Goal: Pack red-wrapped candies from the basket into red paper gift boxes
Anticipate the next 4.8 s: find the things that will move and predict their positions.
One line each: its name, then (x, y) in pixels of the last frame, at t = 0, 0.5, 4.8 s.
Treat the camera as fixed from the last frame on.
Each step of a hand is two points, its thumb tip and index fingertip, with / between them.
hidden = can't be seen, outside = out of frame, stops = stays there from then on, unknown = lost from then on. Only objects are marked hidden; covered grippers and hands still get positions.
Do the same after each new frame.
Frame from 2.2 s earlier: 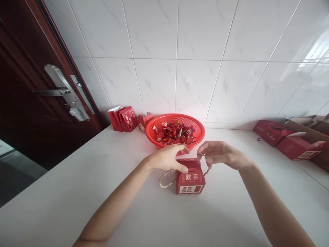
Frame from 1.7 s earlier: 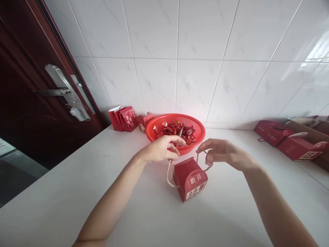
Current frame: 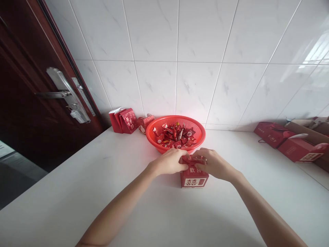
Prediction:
left hand: (188, 167)/(191, 164) (191, 152)/(194, 144) (126, 208)/(136, 208)
right hand: (198, 164)/(193, 164) (199, 154)/(197, 150) (207, 183)/(204, 181)

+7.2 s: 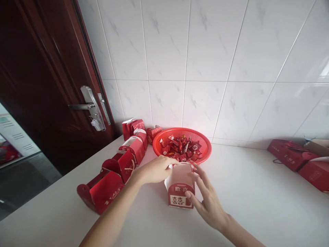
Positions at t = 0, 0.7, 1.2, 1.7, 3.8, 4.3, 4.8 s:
left hand: (169, 169)/(181, 166) (171, 150)/(175, 148) (185, 153)/(182, 152) (176, 139)/(177, 141) (181, 147)/(184, 143) (183, 152)/(187, 146) (194, 135)/(191, 138)
right hand: (188, 191)/(187, 175) outside unknown

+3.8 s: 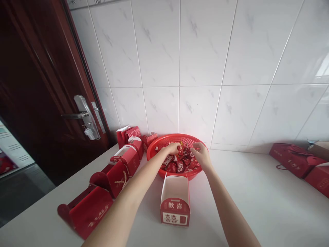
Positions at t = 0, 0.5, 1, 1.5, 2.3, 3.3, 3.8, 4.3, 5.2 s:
handful of red-wrapped candies: hidden hidden (189, 144) (193, 145) (201, 142) stops
left hand: (178, 154)/(181, 150) (180, 159)/(184, 153) (190, 141)/(188, 145) (189, 138)/(188, 145) (182, 150)/(185, 150) (183, 155)/(186, 154) (189, 162)/(196, 159) unknown
right hand: (191, 147)/(192, 145) (190, 148)/(191, 146) (189, 146)/(191, 143) (191, 145)/(195, 146) (196, 142)/(200, 143) (198, 143)/(201, 143) (201, 140)/(202, 144) (200, 140)/(202, 143) (199, 142)/(200, 143)

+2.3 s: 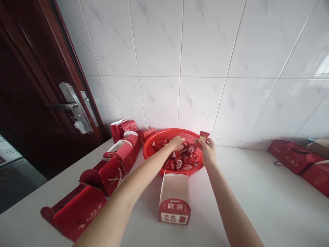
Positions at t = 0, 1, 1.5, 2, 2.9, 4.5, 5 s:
handful of red-wrapped candies: (203, 139) (204, 139) (204, 139) (204, 140) (203, 139) (195, 142) (197, 142)
left hand: (181, 146)/(184, 147) (182, 152)/(185, 150) (188, 159)/(195, 156) unknown
right hand: (197, 138)/(201, 139) (199, 139)/(202, 140) (202, 136)/(203, 140) (201, 136)/(203, 139) (200, 138)/(201, 139) (191, 139)/(191, 140) (192, 139)/(193, 140)

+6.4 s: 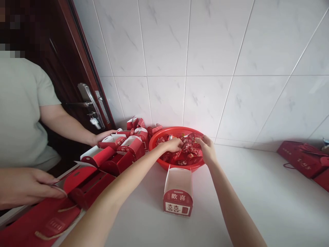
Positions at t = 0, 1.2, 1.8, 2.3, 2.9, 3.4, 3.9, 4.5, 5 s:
handful of red-wrapped candies: (198, 140) (199, 140) (196, 137) (200, 137) (200, 138) (200, 137) (188, 140) (182, 145) (182, 144)
left hand: (179, 150)/(179, 152) (186, 159)/(183, 155) (195, 140)/(193, 135) (180, 170)/(185, 167) (185, 150)/(186, 144) (189, 139)/(179, 142) (177, 143)/(175, 150) (177, 151)/(163, 161) (178, 139)/(177, 136)
right hand: (195, 137)/(196, 140) (196, 137)/(197, 139) (197, 135)/(197, 135) (200, 134)/(201, 135) (200, 133)/(202, 135) (201, 133)/(201, 135) (191, 134)/(189, 135) (190, 136)/(188, 137) (187, 138)/(187, 140)

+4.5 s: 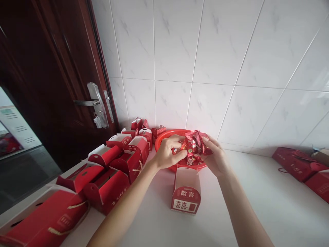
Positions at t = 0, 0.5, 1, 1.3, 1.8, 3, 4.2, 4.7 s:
handful of red-wrapped candies: (193, 145) (193, 145) (192, 147) (191, 149) (189, 148) (176, 141) (174, 144) (186, 150)
red-wrapped candy: hidden hidden hidden hidden (200, 148) (191, 170) hidden hidden
red candy with white heart label: hidden hidden hidden hidden hidden (182, 137) (189, 176) hidden
left hand: (188, 150)/(176, 159) (189, 140)/(187, 137) (187, 137)/(187, 145) (193, 142)/(192, 147) (189, 140)/(187, 146) (176, 133)/(176, 138) (175, 132)/(173, 140) (187, 141)/(185, 149)
right hand: (201, 137)/(198, 138) (199, 139)/(198, 141) (197, 139)/(196, 143) (196, 140)/(194, 144) (194, 143)/(201, 152) (186, 171)/(184, 171) (189, 171)/(191, 174) (187, 151)/(190, 152)

